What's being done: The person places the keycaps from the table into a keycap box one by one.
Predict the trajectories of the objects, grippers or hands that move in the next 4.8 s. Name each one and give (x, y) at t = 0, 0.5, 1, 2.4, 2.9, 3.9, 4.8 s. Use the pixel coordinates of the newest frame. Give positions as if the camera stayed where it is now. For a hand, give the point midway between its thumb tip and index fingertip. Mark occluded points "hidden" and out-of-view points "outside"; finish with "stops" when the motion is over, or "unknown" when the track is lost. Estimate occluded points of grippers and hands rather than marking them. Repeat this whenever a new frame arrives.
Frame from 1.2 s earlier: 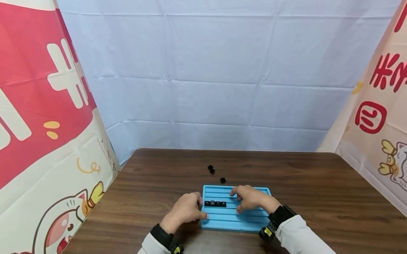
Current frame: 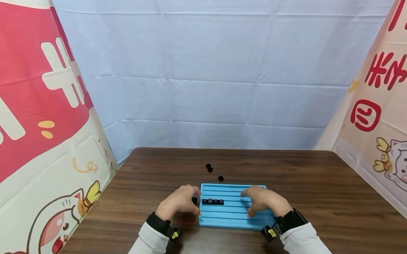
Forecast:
black keycap: (195, 200) (195, 200) (195, 200) (197, 198) (196, 198) (196, 193) (194, 185)
left hand: (207, 205) (204, 203) (204, 200) (202, 200) (200, 199) (201, 194) (199, 186)
right hand: (249, 207) (260, 205) (268, 203) (280, 216) stops

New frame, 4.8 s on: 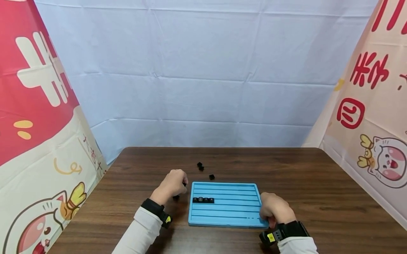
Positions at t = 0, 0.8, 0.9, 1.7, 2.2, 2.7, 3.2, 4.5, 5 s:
black keycap: (184, 185) (188, 184) (188, 184) (191, 185) (192, 185) (194, 185) (196, 187) (215, 196) (219, 199)
left hand: (189, 186) (195, 185) (195, 186) (198, 188) (199, 187) (200, 186) (203, 187) (222, 197) (225, 201)

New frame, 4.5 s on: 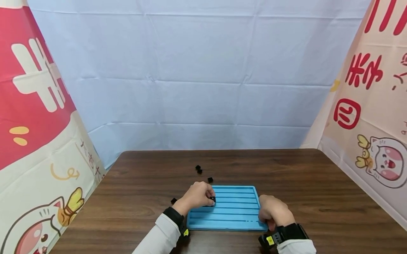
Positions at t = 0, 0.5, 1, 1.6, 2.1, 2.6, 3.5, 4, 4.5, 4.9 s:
left hand: (219, 200) (222, 203) (223, 205) (222, 205) (222, 205) (222, 205) (224, 198) (223, 197) (213, 195) (203, 196)

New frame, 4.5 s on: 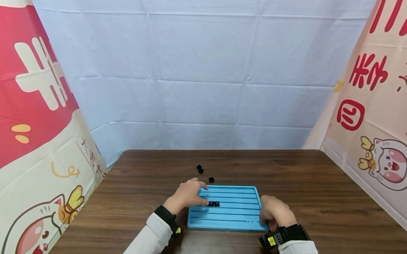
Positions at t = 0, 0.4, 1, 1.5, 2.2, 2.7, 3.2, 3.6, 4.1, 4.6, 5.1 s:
black keycap: (174, 201) (174, 201) (174, 201) (174, 201) (176, 199) (177, 199) (177, 200) (176, 194) stops
left hand: (213, 195) (204, 196) (191, 198) (186, 198) (184, 201) (182, 203) (183, 203) (183, 198) (180, 196) stops

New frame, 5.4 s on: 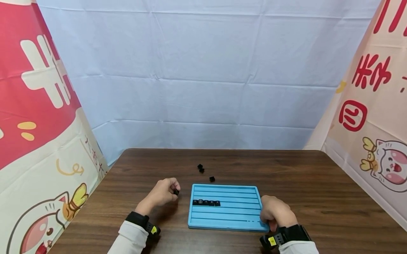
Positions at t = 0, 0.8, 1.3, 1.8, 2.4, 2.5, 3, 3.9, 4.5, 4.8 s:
black keycap: (176, 192) (181, 191) (182, 190) (184, 191) (185, 193) (185, 192) (193, 191) (204, 194) (212, 197) (216, 198)
left hand: (182, 194) (189, 193) (188, 191) (190, 192) (190, 194) (191, 194) (199, 193) (210, 196) (217, 198) (222, 200)

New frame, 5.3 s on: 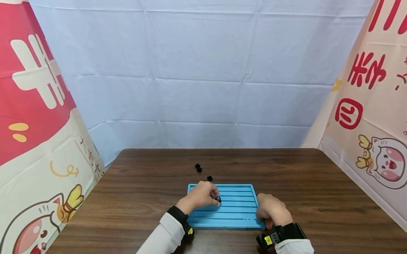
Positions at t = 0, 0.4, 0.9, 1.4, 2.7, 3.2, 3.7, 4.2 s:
left hand: (224, 201) (225, 202) (225, 204) (225, 204) (225, 204) (226, 201) (224, 193) (223, 191)

